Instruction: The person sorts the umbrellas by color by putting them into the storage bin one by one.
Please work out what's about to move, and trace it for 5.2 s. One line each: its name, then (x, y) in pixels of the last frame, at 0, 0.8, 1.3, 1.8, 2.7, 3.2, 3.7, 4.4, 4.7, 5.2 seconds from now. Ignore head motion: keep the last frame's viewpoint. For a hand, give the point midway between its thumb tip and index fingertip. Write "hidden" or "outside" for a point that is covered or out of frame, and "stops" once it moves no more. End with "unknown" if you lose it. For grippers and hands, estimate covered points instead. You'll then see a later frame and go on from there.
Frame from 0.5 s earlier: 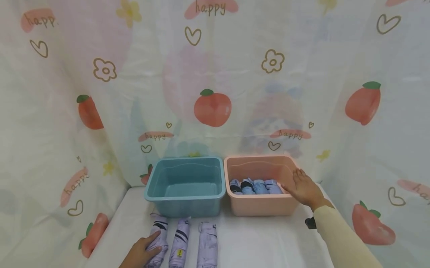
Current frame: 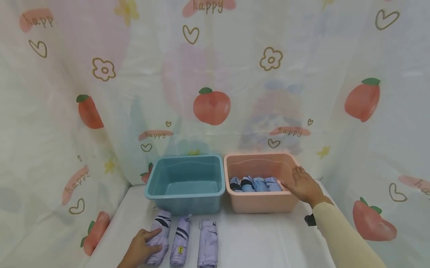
purple folded umbrella with black stripes: (159, 237) (167, 204) (176, 175) (185, 180) (192, 188) (198, 187) (210, 187) stops
left hand: (171, 236) (177, 208) (187, 176) (197, 181) (199, 187) (207, 189) (219, 189) (211, 179) (205, 177) (198, 185)

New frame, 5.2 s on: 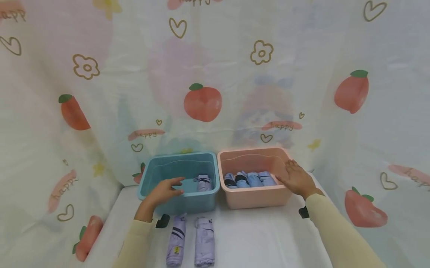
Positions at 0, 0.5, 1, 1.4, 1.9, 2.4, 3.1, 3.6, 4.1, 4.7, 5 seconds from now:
purple folded umbrella with yellow tag: (177, 240) (177, 240) (177, 240) (178, 241) (180, 242) (175, 226) (180, 189) (180, 176) (180, 183) (182, 186) (185, 186)
left hand: (193, 184) (186, 199) (184, 229) (190, 237) (194, 239) (189, 229) (190, 194) (192, 179) (190, 184) (191, 187) (194, 190)

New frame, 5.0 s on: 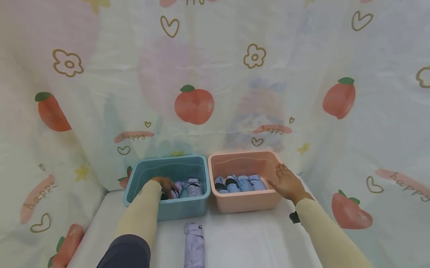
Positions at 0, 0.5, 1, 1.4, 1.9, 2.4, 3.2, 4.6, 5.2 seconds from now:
purple folded umbrella with yellow tag: (174, 191) (170, 192) (180, 190) stops
plain purple folded umbrella: (195, 246) (195, 246) (195, 246) (195, 246) (195, 246) (195, 246) (195, 246) (198, 247) (173, 233)
left hand: (184, 194) (185, 192) (192, 192) (195, 191) (192, 179) (193, 175) (189, 227) (209, 243) (185, 230)

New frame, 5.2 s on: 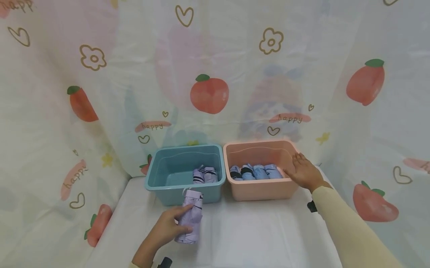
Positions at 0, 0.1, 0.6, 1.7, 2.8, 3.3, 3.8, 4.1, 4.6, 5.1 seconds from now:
plain purple folded umbrella: (190, 217) (186, 211) (178, 170) (178, 175) (181, 178) (187, 178) stops
left hand: (202, 215) (197, 209) (189, 170) (188, 174) (190, 181) (197, 182) (198, 168) (197, 170) (193, 176) unknown

